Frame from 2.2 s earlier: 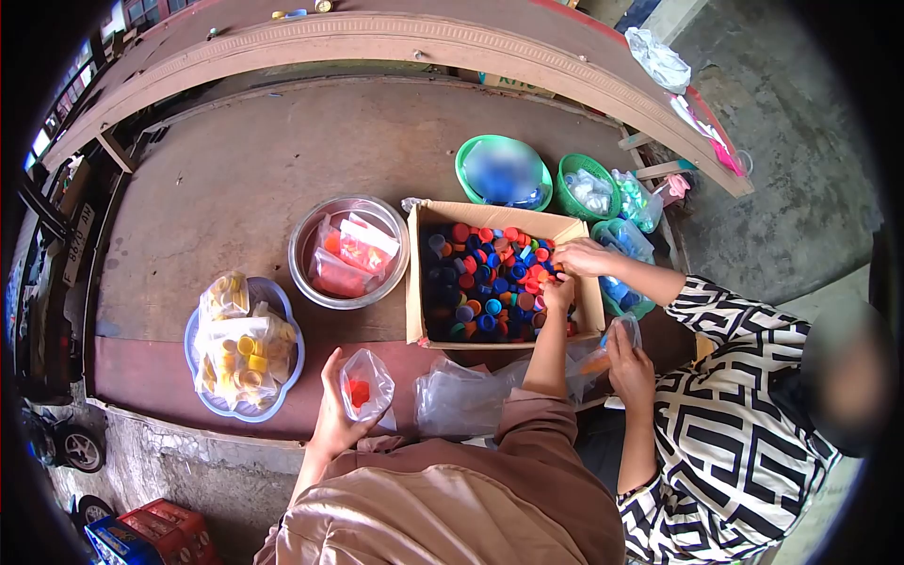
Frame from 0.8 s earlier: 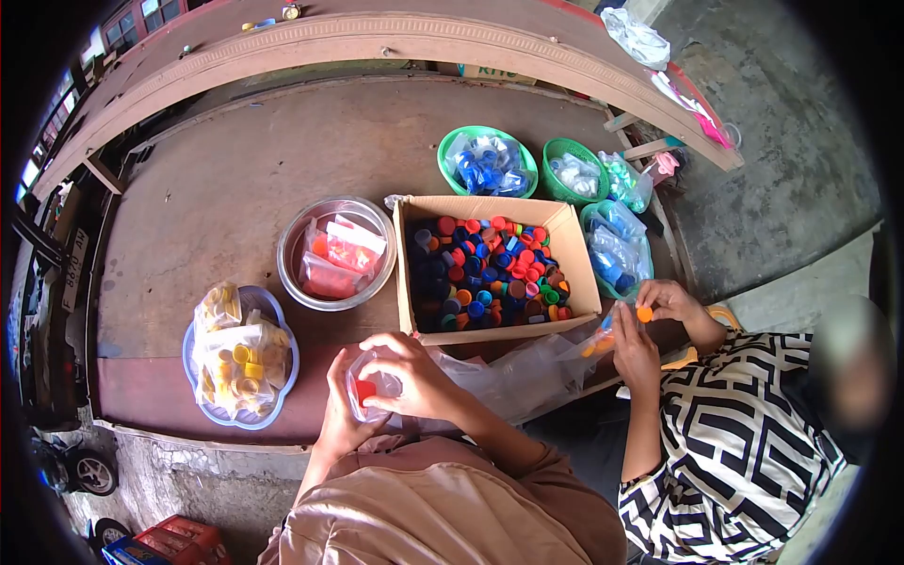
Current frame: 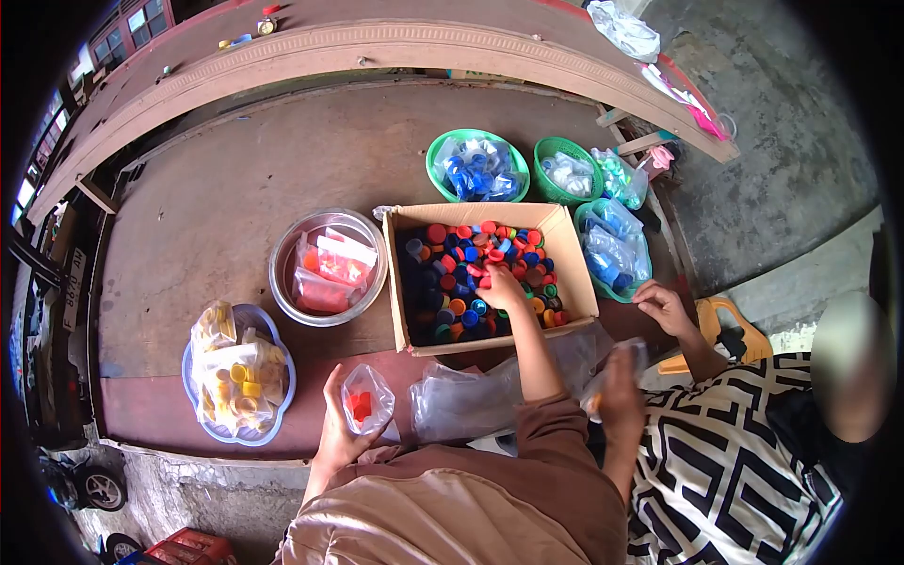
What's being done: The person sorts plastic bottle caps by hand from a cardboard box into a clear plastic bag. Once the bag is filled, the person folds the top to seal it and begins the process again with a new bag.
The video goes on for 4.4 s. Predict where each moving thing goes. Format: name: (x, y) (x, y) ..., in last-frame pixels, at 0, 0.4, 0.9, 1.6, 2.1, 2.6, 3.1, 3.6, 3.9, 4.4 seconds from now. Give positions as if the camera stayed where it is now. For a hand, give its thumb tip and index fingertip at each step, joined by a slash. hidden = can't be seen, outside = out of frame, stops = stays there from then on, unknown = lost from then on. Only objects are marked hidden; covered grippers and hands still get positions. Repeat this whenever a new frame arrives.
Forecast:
right hand: (476, 289)/(486, 263) (542, 267)/(544, 260) (520, 258)/(525, 251) (418, 321)/(416, 301) (467, 259)/(465, 250) (531, 261)/(539, 257) (528, 266)/(540, 257) (525, 265)/(535, 255) (529, 267)/(534, 259) (535, 257)/(541, 255)

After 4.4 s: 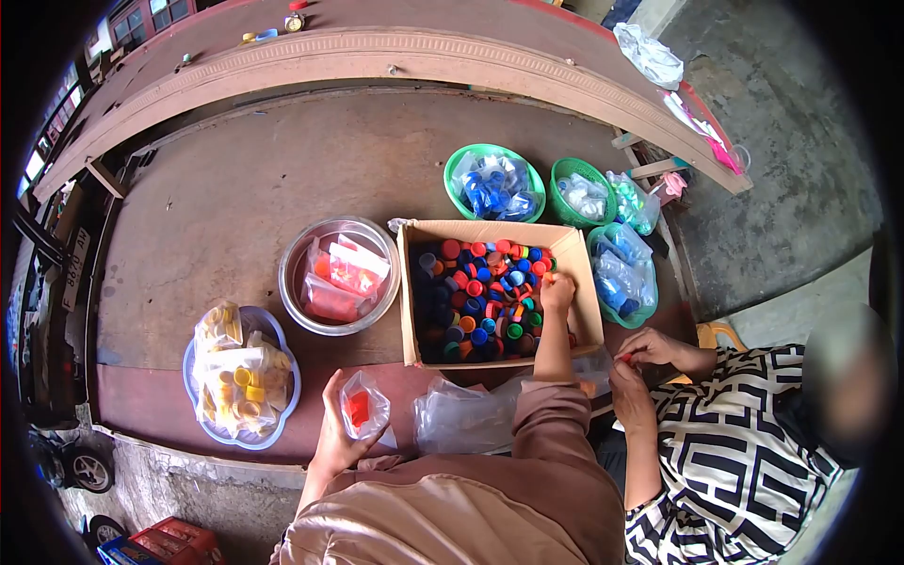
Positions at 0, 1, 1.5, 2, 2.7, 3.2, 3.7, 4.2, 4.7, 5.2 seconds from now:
clear plastic bag of red caps: (363, 405) (367, 410) (357, 415) (367, 408) (370, 402) (368, 414) (363, 408) (369, 403) (336, 396) (336, 357)
left hand: (387, 428)/(337, 372) (395, 433)/(346, 376) (384, 436)/(328, 381) (391, 429)/(343, 374) (392, 426)/(346, 368) (393, 436)/(342, 380) (389, 428)/(336, 375) (394, 425)/(344, 370) (368, 425)/(311, 354) (362, 374)/(291, 293)
right hand: (545, 278)/(552, 276) (385, 403)/(387, 389) (536, 277)/(533, 271) (540, 285)/(546, 273) (481, 302)/(485, 297) (398, 383)/(396, 366) (498, 259)/(512, 245) (527, 267)/(537, 266) (524, 265)/(532, 263) (366, 397)/(370, 318)

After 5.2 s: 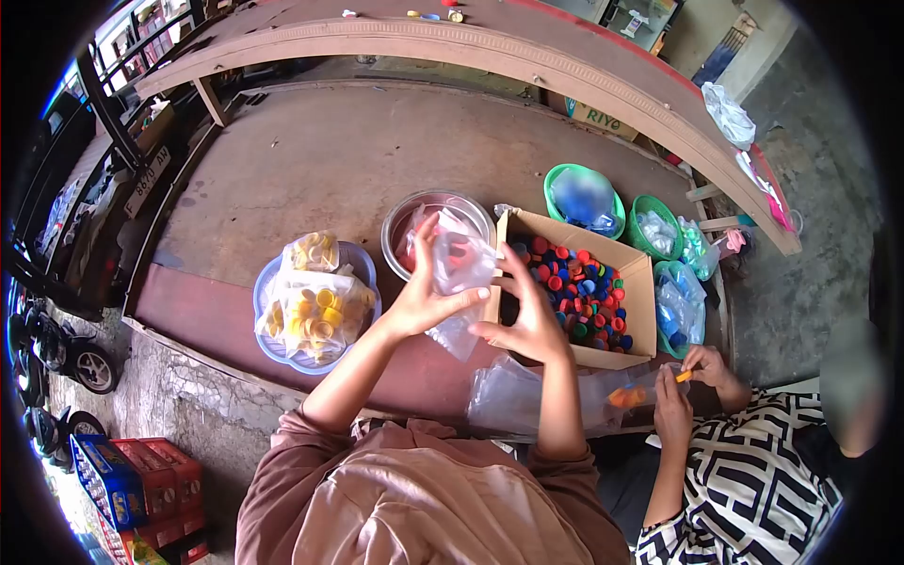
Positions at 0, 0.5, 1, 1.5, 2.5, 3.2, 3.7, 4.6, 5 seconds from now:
clear plastic bag of red caps: (459, 275) (491, 307) (468, 315) (461, 325) (449, 371) (412, 397) (430, 356) (433, 383) (418, 377)
left hand: (479, 295)/(433, 214) (363, 302)/(344, 260) (378, 343)/(366, 300) outside (406, 388)/(405, 386) (391, 401)/(381, 389) (382, 384)/(382, 378) (364, 392)/(367, 388) (365, 399)/(364, 389)
right hand: (475, 317)/(500, 250) (515, 305)/(516, 293) (497, 313)/(501, 298) (496, 326)/(497, 309) (512, 346)/(535, 318) (455, 372)/(449, 360) (479, 358)/(503, 294) (543, 347)/(549, 314) (483, 362)/(484, 344)

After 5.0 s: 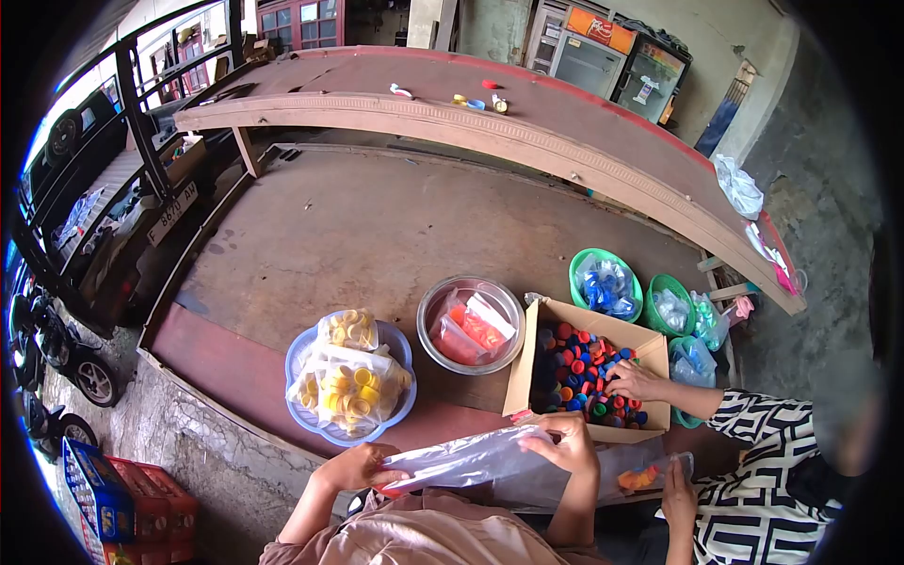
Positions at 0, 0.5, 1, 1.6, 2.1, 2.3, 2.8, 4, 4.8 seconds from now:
clear plastic bag of red caps: (459, 459) (467, 467) (483, 410) (461, 431) (462, 434) (457, 445) (462, 440) (441, 439) (444, 449)
left hand: (406, 477)/(403, 466) (408, 480)/(407, 469) (444, 462)/(451, 459) (421, 468)/(424, 469) (425, 466)/(422, 464) (429, 472)/(424, 468) (435, 466)/(427, 459) (431, 468)/(429, 465) (420, 455)/(418, 467)
right hand: (520, 448)/(522, 432) (544, 433)/(536, 430) (471, 467)/(473, 451) (479, 473)/(475, 468) (472, 471)/(468, 466) (471, 473)/(471, 470) (472, 464)/(470, 465) (464, 465)/(461, 462) (470, 458)/(466, 456)

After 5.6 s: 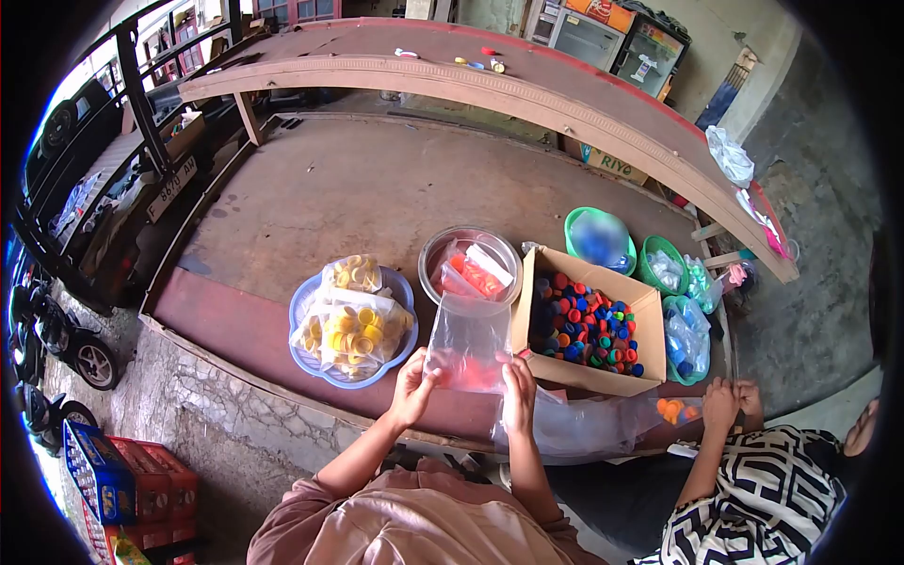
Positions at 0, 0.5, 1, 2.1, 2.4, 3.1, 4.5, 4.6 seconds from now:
clear plastic bag of red caps: (469, 346) (469, 358) (481, 354) (492, 366) (496, 367) (491, 368) (485, 387) (492, 394)
left hand: (439, 372)/(446, 374) (445, 342)/(446, 343) (424, 308)/(430, 303) (448, 341)/(470, 285) (444, 339)/(464, 278) (440, 350)/(441, 279) (469, 351)/(480, 346) (467, 360)/(480, 357)
right hand: (506, 365)/(498, 361) (507, 370)/(501, 372) (517, 364)/(510, 366) (521, 352)/(511, 357) (527, 352)/(518, 358) (525, 350)/(518, 357) (522, 367)/(519, 371) (526, 371)/(523, 375)

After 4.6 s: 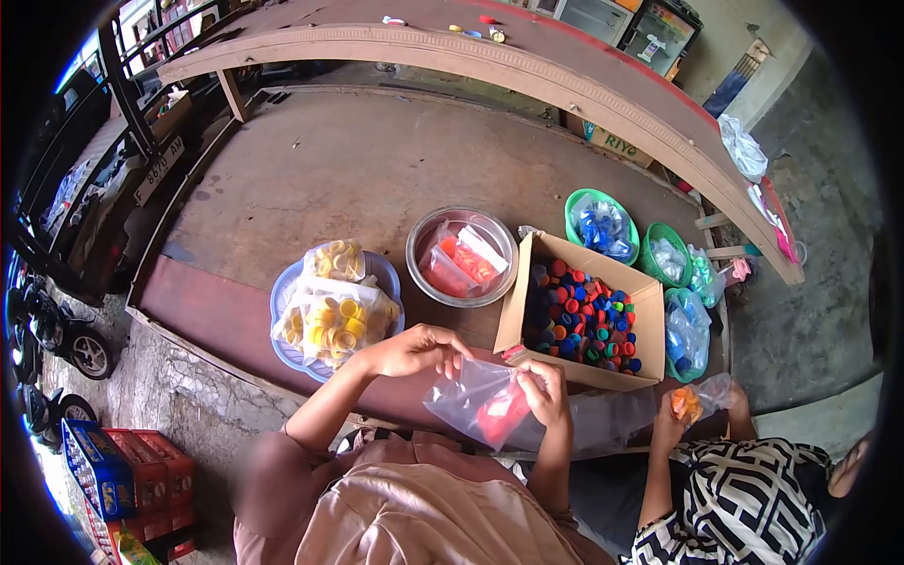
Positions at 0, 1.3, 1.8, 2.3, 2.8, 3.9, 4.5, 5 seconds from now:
clear plastic bag of red caps: (480, 401) (492, 386) (476, 375) (473, 384) (446, 363) (445, 362) (438, 355) (434, 361)
left hand: (453, 365)/(468, 361) (439, 383)/(446, 380) (439, 383)/(443, 382) (422, 377)/(422, 373) (426, 369)/(432, 360) (411, 361)/(415, 346) (404, 358)/(399, 350) (402, 365)/(401, 359)
right hand: (519, 375)/(514, 380) (529, 372)/(527, 374) (514, 370)/(516, 368) (521, 381)/(520, 379) (472, 378)/(466, 378) (479, 362)/(484, 351) (477, 354)/(481, 344) (468, 367)/(467, 360)

